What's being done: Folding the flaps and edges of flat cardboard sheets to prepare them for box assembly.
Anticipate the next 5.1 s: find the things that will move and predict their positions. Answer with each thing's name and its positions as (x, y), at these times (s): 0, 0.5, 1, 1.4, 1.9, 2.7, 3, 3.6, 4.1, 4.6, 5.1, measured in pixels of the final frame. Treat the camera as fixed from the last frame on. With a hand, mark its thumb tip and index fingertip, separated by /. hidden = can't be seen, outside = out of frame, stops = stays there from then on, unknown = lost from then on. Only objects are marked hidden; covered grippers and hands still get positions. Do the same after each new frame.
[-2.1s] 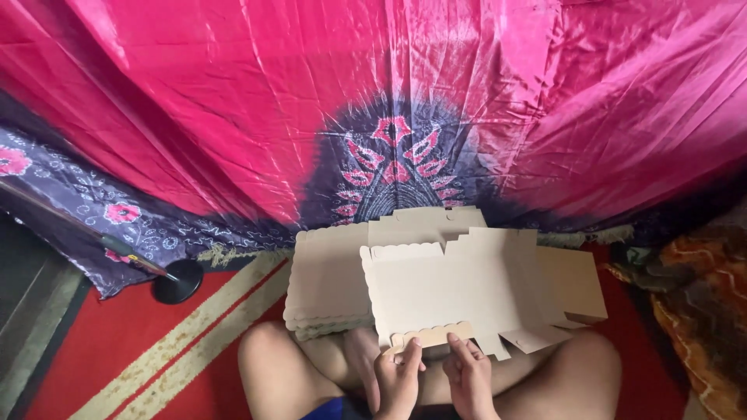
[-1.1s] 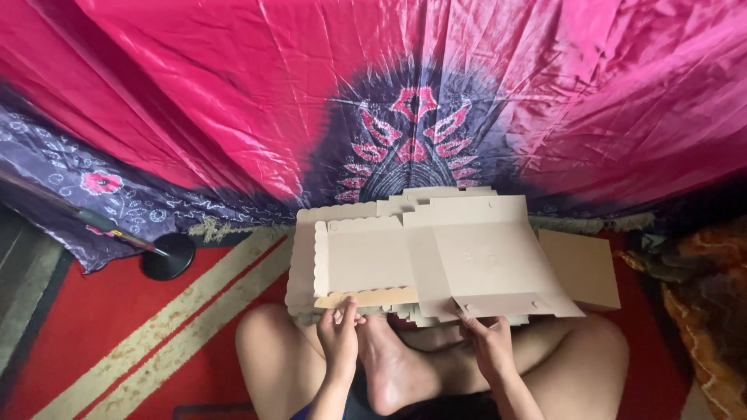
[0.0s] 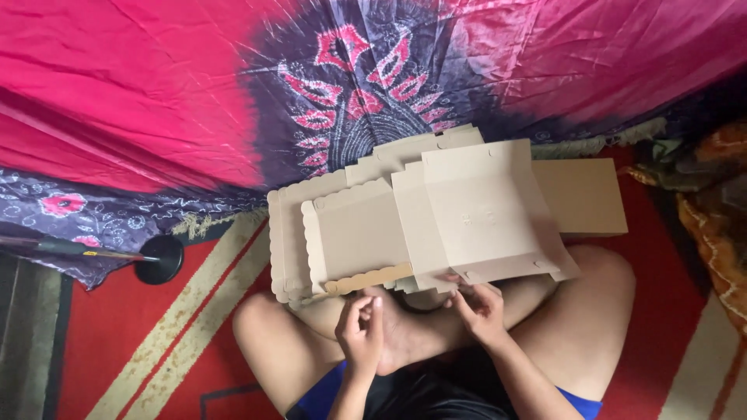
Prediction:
flat cardboard box blank with scalloped flaps: (432, 224) (427, 222) (404, 227) (385, 229) (380, 233) (382, 228) (383, 227) (389, 222) stops
left hand: (376, 303)/(374, 302) (425, 282)/(422, 265) (395, 266)/(393, 271) (376, 267)/(376, 270) (374, 264)/(370, 249) (337, 298)/(340, 282) (365, 306)/(371, 292) (388, 290)/(382, 267) stops
right hand: (451, 290)/(450, 301) (450, 285)/(443, 267) (450, 301)/(437, 290) (448, 302)/(438, 288) (420, 307)/(406, 297) (403, 289)/(399, 260) (403, 287)/(394, 260) (408, 278)/(404, 264) (397, 280)/(395, 262) stops

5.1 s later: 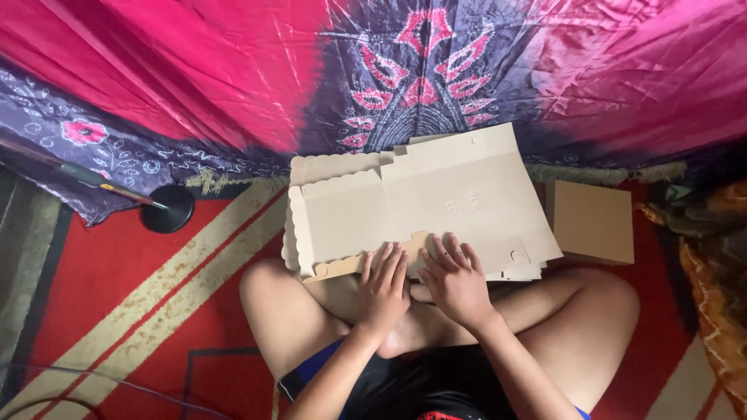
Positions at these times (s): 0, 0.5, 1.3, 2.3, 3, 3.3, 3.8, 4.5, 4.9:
left hand: (404, 275)/(407, 254) (404, 275)/(408, 253) (402, 274)/(407, 253) (395, 277)/(405, 253) (399, 273)/(408, 257) (403, 277)/(409, 253) (424, 295)/(407, 254) stops
right hand: (418, 268)/(420, 251) (414, 270)/(416, 247) (420, 259)/(419, 238) (406, 271)/(407, 253) (427, 260)/(424, 248) (412, 257)/(409, 247) (430, 263)/(429, 246) (419, 250)/(434, 218) (415, 244)/(428, 211)

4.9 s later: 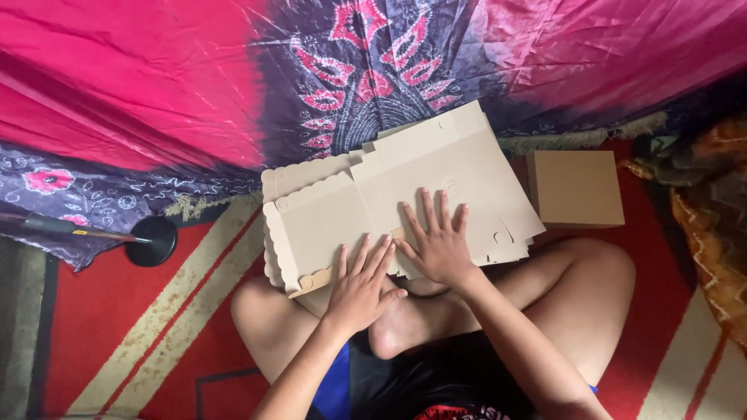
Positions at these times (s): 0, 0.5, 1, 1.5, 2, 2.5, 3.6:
left hand: (409, 294)/(393, 246) (394, 231)/(382, 202) (397, 236)/(388, 201) (396, 244)/(390, 206) (391, 244)/(385, 201) stops
right hand: (393, 241)/(403, 205) (406, 229)/(413, 194) (399, 236)/(412, 193) (396, 243)/(410, 190) (405, 240)/(416, 186) (407, 240)/(423, 181) (409, 237)/(416, 183)

